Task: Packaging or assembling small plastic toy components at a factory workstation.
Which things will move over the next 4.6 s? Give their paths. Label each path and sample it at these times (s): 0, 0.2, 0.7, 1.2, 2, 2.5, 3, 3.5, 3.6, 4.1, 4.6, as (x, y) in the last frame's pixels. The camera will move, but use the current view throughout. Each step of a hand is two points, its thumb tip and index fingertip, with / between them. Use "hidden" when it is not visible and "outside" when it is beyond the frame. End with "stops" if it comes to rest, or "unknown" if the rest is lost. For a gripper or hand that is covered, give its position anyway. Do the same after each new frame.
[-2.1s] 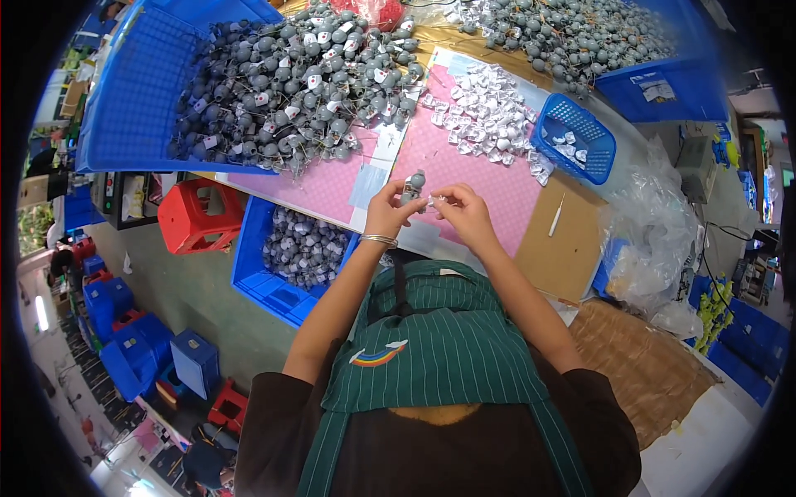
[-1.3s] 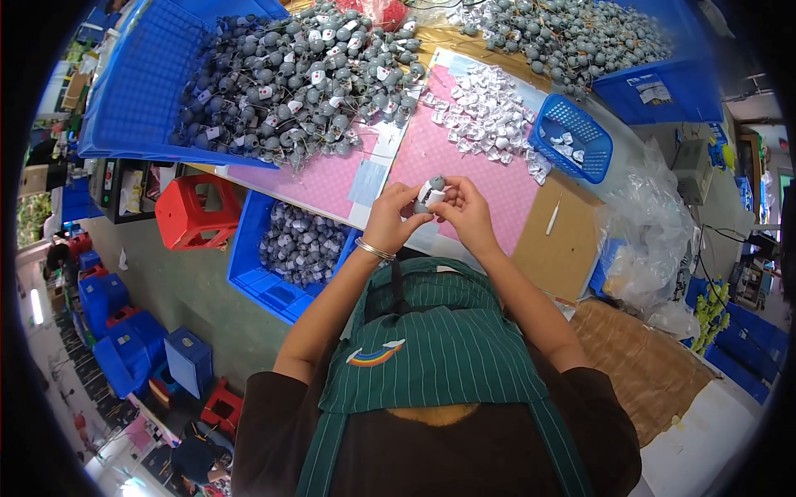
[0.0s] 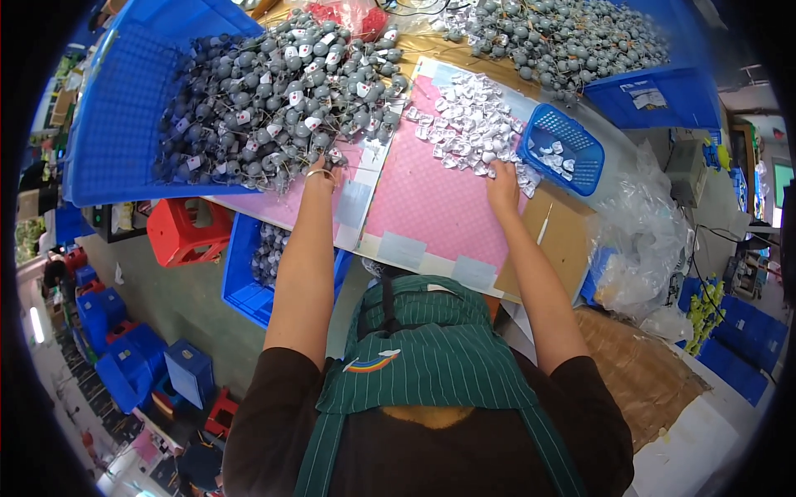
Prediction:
grey toy figure: hidden hidden (368, 202) (403, 219) (408, 218) (379, 220) (391, 224) (416, 233) (412, 233) (406, 218) (416, 225)
small white toy garment: hidden (493, 181) (441, 208) (419, 227) (425, 224) hidden hidden hidden hidden hidden hidden
small white toy garment: hidden hidden hidden hidden hidden hidden (489, 200) (432, 227) (430, 221) (439, 218) (423, 227)
left hand: (318, 152)/(326, 156) (327, 164)/(329, 171) (384, 210)/(376, 205) (414, 237)/(397, 213) (418, 236)/(400, 211) (392, 237)/(376, 220) (404, 239)/(392, 221) (420, 248)/(416, 224) (421, 249)/(414, 224) (420, 239)/(408, 215) (425, 246)/(412, 224)
right hand: (487, 178)/(494, 167) (490, 186)/(495, 176) (442, 210)/(439, 204) (416, 234)/(419, 218) (418, 233)/(433, 216) (532, 195)/(535, 195) (492, 199)/(499, 194) (430, 224)/(426, 215) (427, 226)/(424, 212) (434, 228)/(435, 207) (420, 237)/(424, 212)

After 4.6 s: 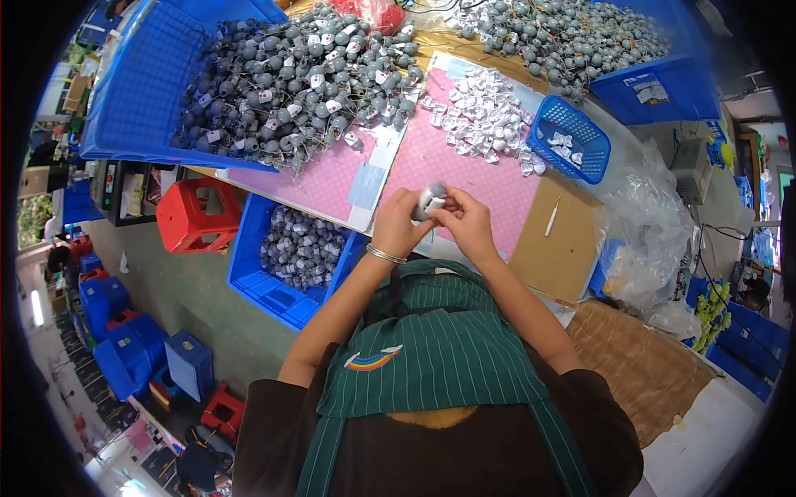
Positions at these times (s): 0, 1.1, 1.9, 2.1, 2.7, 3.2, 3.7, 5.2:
grey toy figure: (353, 142) (353, 142) (357, 151) (364, 168) (371, 170) (418, 184) (428, 192) (433, 211)
small white toy garment: hidden hidden (491, 194) (485, 196) (478, 205) (453, 198) (443, 201) (439, 212)
left hand: (438, 222)/(425, 200) (320, 207)/(312, 199) (353, 145)/(350, 154) (369, 177)/(360, 177) (362, 173)/(369, 165) (424, 204)/(416, 181) (430, 217)/(425, 186) (432, 230)/(432, 204)
right hand: (432, 213)/(437, 190) (502, 168)/(518, 150) (488, 202)/(496, 190) (483, 200)/(489, 189) (477, 208)/(476, 201) (458, 202)/(458, 195) (440, 209)/(442, 195) (437, 218)/(441, 200)

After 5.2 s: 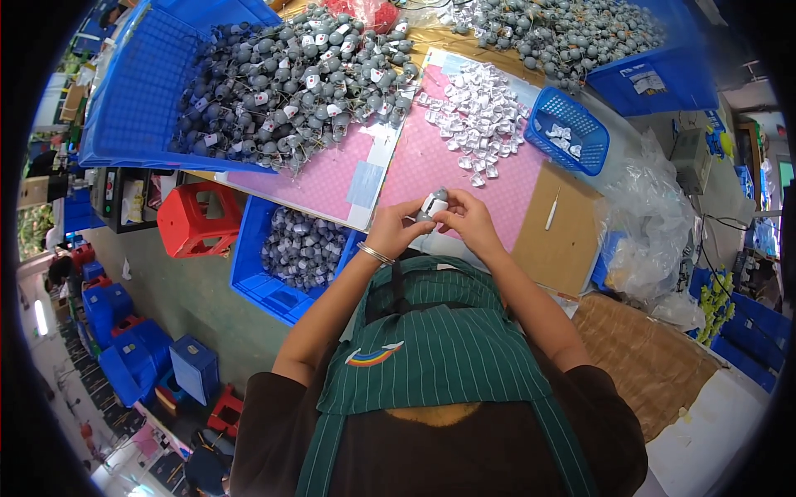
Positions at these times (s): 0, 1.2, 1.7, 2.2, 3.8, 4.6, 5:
grey toy figure: hidden hidden hidden (380, 152) (466, 245) hidden hidden
small white toy garment: hidden (483, 178) (471, 182) (450, 189) (475, 247) hidden hidden
left hand: (431, 227)/(431, 200) (282, 143)/(284, 139) (283, 141)/(282, 126) (378, 178)/(377, 160) (439, 234)/(458, 226) (294, 205)/(286, 200) (325, 114)/(328, 108)
right hand: (436, 214)/(440, 196) (481, 185)/(488, 173) (466, 191)/(469, 181) (451, 183)/(446, 183) (414, 231)/(415, 213) (475, 201)/(479, 195) (490, 180)/(496, 171)

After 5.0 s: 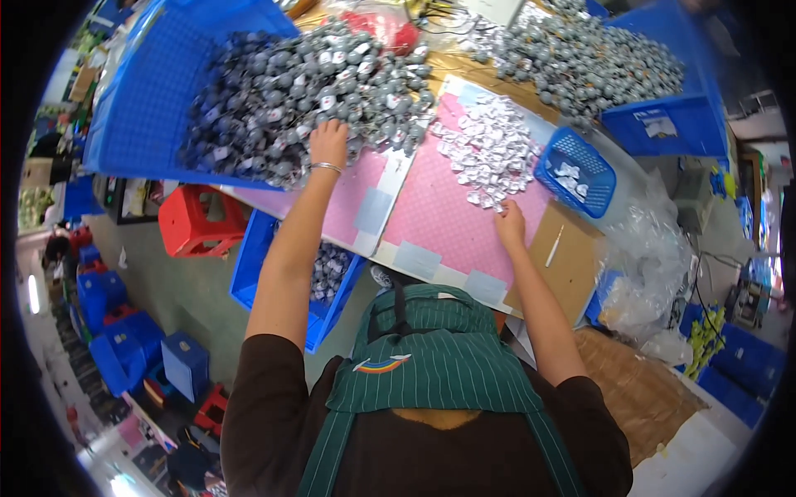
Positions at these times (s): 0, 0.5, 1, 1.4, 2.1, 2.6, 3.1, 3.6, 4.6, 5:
grey toy figure: hidden (345, 125) (428, 214) (429, 224) (433, 227) (426, 245) (298, 249) hidden hidden hidden
small white toy garment: (501, 209) (500, 208) (461, 215) (441, 231) (445, 232) (425, 241) (300, 246) hidden hidden hidden
grey toy figure: hidden hidden hidden hidden hidden hidden hidden hidden (365, 136) (425, 202)
small white toy garment: hidden hidden hidden hidden hidden hidden hidden hidden (478, 202) (449, 230)
left hand: (342, 135)/(345, 129) (350, 138)/(341, 123) (419, 224)/(422, 210) (420, 237)/(423, 216) (425, 248)/(428, 219) (420, 264)/(429, 246) (306, 248)/(293, 240) (367, 152)/(366, 151) (376, 145)/(365, 147) (433, 214)/(430, 204)
right hand: (498, 214)/(504, 205) (496, 214)/(505, 209) (459, 224)/(464, 219) (443, 240)/(443, 226) (444, 241)/(444, 224) (420, 246)/(423, 227) (455, 236)/(459, 228) (486, 212)/(492, 199) (470, 211)/(478, 212) (449, 228)/(456, 223)

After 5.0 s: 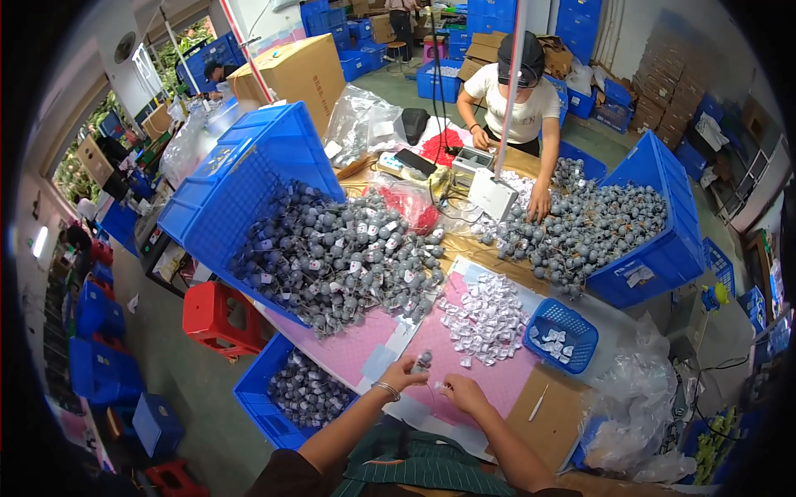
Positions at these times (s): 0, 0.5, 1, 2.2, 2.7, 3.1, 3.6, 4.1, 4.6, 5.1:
grey toy figure: (422, 363) (403, 389) (398, 364) (396, 393) hidden hidden hidden hidden hidden hidden
small white toy garment: (440, 388) (419, 391) (405, 373) (398, 394) hidden hidden hidden hidden hidden hidden
grey toy figure: hidden hidden hidden hidden hidden hidden (433, 298) (400, 330) (409, 367) (404, 375)
small white toy garment: hidden hidden hidden hidden hidden hidden (467, 374) (461, 392) (429, 382) (444, 388)
left hand: (427, 373)/(426, 365) (406, 403)/(410, 385) (397, 385)/(396, 358) (388, 409)/(396, 389) (324, 367)/(322, 358) (430, 323)/(432, 321) (423, 322)/(420, 319) (405, 343)/(403, 340) (411, 386)/(409, 360) (409, 394)/(404, 370)
right hand: (441, 386)/(448, 383) (417, 390)/(420, 387) (404, 379)/(411, 371) (393, 398)/(402, 388) (462, 390)/(469, 380) (468, 381)/(474, 374) (462, 378)/(469, 372) (459, 392)/(460, 389) (427, 387)/(429, 380) (437, 390)/(440, 380)

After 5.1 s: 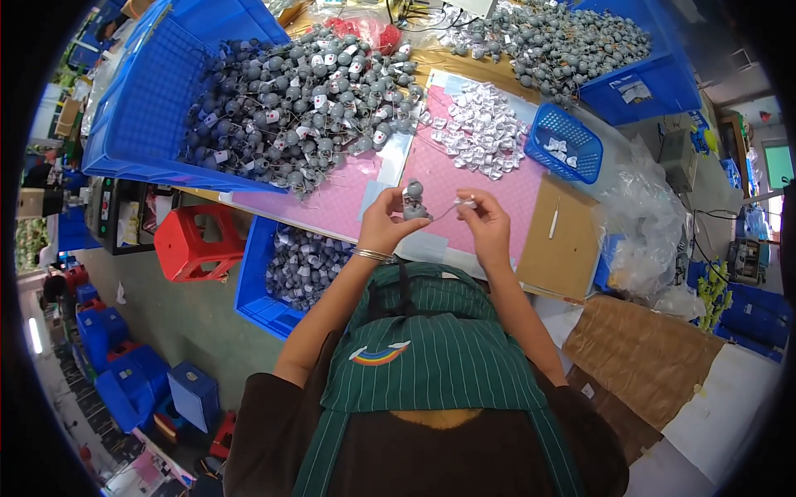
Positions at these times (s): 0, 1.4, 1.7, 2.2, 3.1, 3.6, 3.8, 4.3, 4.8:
grey toy figure: (413, 201) (430, 221) (429, 222) (310, 251) hidden hidden hidden hidden hidden
small white toy garment: (465, 204) (432, 220) (428, 221) (314, 250) hidden hidden hidden hidden hidden
grey toy figure: hidden hidden hidden hidden (371, 150) (405, 191) (425, 193) (427, 197) (440, 210)
small white toy garment: hidden hidden hidden hidden (493, 196) (450, 209) (441, 208) (439, 202) (443, 213)
left hand: (425, 222)/(411, 195) (435, 240)/(427, 220) (434, 238)/(426, 222) (323, 251)/(314, 244) (359, 146)/(361, 150) (419, 204)/(409, 189) (429, 210)/(421, 189) (426, 218)/(421, 190) (435, 232)/(438, 204)
right hand: (458, 208)/(458, 196) (427, 228)/(432, 215) (422, 227)/(432, 216) (452, 225)/(457, 217) (489, 200)/(493, 189) (449, 212)/(449, 203) (434, 212)/(439, 199) (435, 210)/(440, 195) (433, 224)/(438, 200)

